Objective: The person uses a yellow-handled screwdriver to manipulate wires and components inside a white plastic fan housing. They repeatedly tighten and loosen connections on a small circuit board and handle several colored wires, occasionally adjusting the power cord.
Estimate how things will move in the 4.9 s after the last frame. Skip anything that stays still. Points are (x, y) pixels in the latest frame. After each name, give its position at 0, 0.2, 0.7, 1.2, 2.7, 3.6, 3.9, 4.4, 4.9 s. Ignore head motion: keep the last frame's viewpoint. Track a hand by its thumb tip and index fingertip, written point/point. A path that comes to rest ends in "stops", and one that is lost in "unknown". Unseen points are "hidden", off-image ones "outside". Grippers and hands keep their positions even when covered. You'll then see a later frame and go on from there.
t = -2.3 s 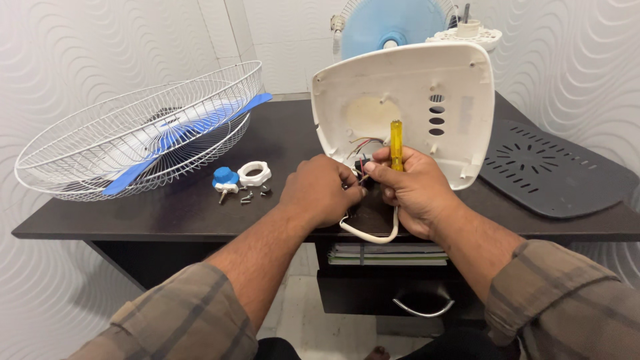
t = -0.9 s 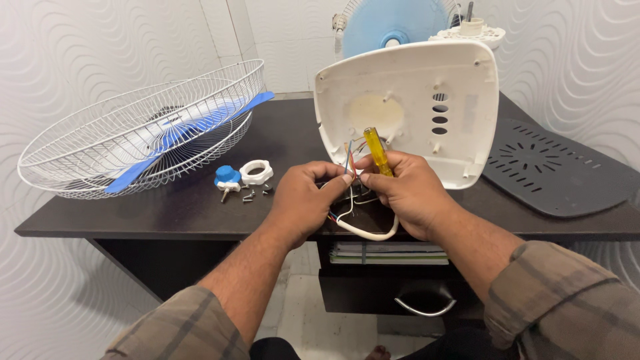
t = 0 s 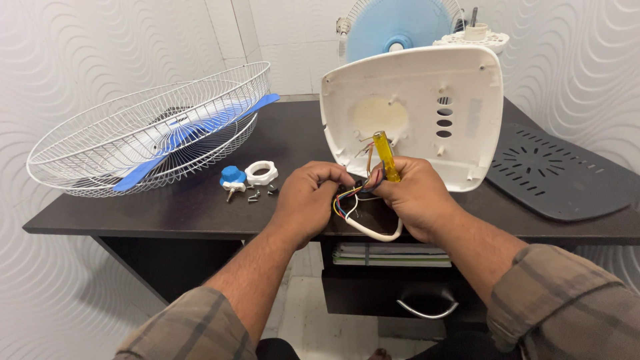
yellow-handled screwdriver: (389, 167) (389, 167) (393, 167) (388, 168) (383, 171) (397, 166) (398, 166) (374, 181) (386, 168)
switch circuit board with blue buttons: (348, 184) (343, 185) (347, 184) (341, 183) (352, 187) (346, 182) (348, 182) (331, 182) (330, 185)
left hand: (333, 187)/(347, 187) (341, 185)/(351, 186) (366, 191)/(355, 199) (349, 191)/(338, 196) (348, 176)/(352, 192) (328, 153)/(341, 179) (343, 164)/(351, 182) (348, 175)/(349, 181) (314, 154)/(320, 177)
right hand: (368, 187)/(370, 184) (369, 189)/(372, 186) (368, 189)/(375, 183) (365, 187)/(362, 177) (360, 179)/(354, 177) (383, 170)/(370, 168) (366, 174)/(375, 164) (349, 189)/(350, 182) (361, 181)/(356, 168)

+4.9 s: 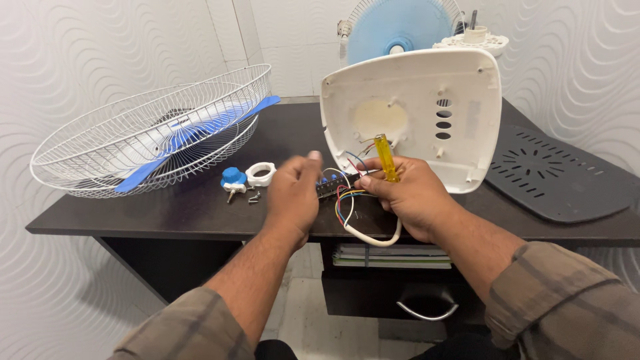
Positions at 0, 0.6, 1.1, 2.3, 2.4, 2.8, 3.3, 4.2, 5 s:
yellow-handled screwdriver: (389, 169) (391, 170) (379, 175) (369, 177) (368, 178) (372, 170) (384, 168) (380, 168) (379, 172)
switch circuit board with blue buttons: (333, 186) (330, 183) (329, 166) (333, 182) (333, 182) (334, 182) (337, 183) (340, 180) (345, 179)
left hand: (316, 154)/(323, 178) (327, 194)/(324, 179) (320, 175)/(318, 167) (339, 199)/(334, 179) (339, 199)/(334, 178) (342, 194)/(336, 177) (338, 196)/(332, 182) (351, 179)/(350, 179) (345, 173)/(349, 184)
right hand: (363, 182)/(358, 169) (363, 184)/(358, 167) (361, 188)/(366, 171) (350, 182)/(348, 183) (347, 185)/(346, 190) (354, 177)/(348, 182) (364, 175)/(363, 180) (363, 175)/(360, 180) (361, 179)/(357, 185)

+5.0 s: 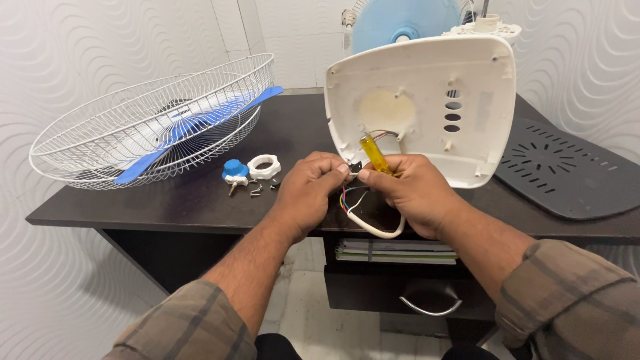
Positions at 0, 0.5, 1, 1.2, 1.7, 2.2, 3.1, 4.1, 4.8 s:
left hand: (347, 167)/(350, 179) (318, 141)/(338, 159) (347, 173)/(346, 172) (346, 174)/(347, 172) (345, 165)/(343, 180) (346, 169)/(344, 162) (344, 171)/(345, 168) (343, 177)/(343, 174) (343, 177)/(340, 167)
right hand: (363, 174)/(359, 179) (366, 167)/(364, 176) (362, 172)/(359, 180) (356, 182)/(350, 190) (356, 181)/(352, 188) (372, 163)/(366, 173) (362, 172)/(356, 178) stops

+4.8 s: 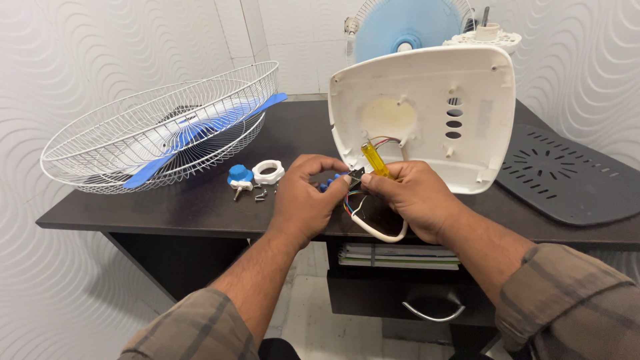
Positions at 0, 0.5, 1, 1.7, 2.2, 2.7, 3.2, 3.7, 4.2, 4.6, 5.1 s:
left hand: (347, 181)/(344, 172) (345, 181)/(345, 172) (350, 180)/(350, 168) (353, 183)/(353, 178) (351, 176)/(348, 166) (353, 182)/(350, 181) (358, 189)/(355, 165) (353, 183)/(349, 180) (353, 184)/(350, 173) (355, 186)/(351, 183) (354, 187)/(350, 186)

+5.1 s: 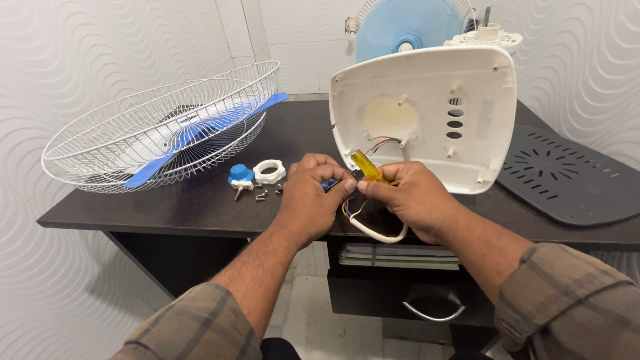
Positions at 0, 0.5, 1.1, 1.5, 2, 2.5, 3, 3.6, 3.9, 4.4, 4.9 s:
left hand: (353, 187)/(350, 186) (351, 184)/(348, 184) (353, 184)/(349, 182) (351, 186)/(349, 186) (352, 178)/(349, 185) (351, 179)/(350, 186) (340, 169)/(350, 180) (348, 177)/(350, 184) (351, 182)/(351, 184) (349, 184)/(344, 160) (349, 182)/(348, 177)

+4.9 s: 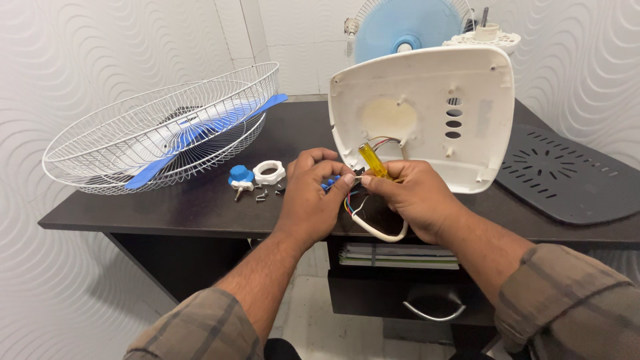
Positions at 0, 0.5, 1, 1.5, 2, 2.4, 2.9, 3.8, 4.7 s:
yellow-handled screwdriver: (378, 169) (396, 153) (392, 150) (401, 151) (406, 155) (415, 152) (433, 149) (429, 174) (393, 198)
switch circuit board with blue buttons: (340, 181) (346, 185) (356, 182) (356, 184) (356, 184) (356, 184) (356, 184) (356, 184) (344, 190)
white cord with colored wires: (389, 239) (404, 242) (445, 244) (458, 252) (439, 252) (431, 253) (403, 258) (390, 263) (374, 293)
black capacitor: hidden hidden (403, 207) (403, 207) (403, 207) (403, 207) (403, 207) (403, 207) (394, 268)
left hand: (350, 182)/(348, 177) (332, 159)/(331, 154) (359, 163)/(356, 153) (369, 168)/(361, 154) (363, 153)/(371, 164) (381, 177)/(368, 190) (364, 207)/(372, 199) (356, 206)/(361, 194) (347, 239)/(353, 232)
right hand: (365, 179)/(358, 180) (375, 155)/(370, 158) (371, 157)/(385, 169) (384, 156)/(392, 165) (386, 163)/(380, 168) (397, 152)/(396, 165) (415, 143)/(405, 148) (410, 188)/(406, 190) (375, 218)/(386, 216)

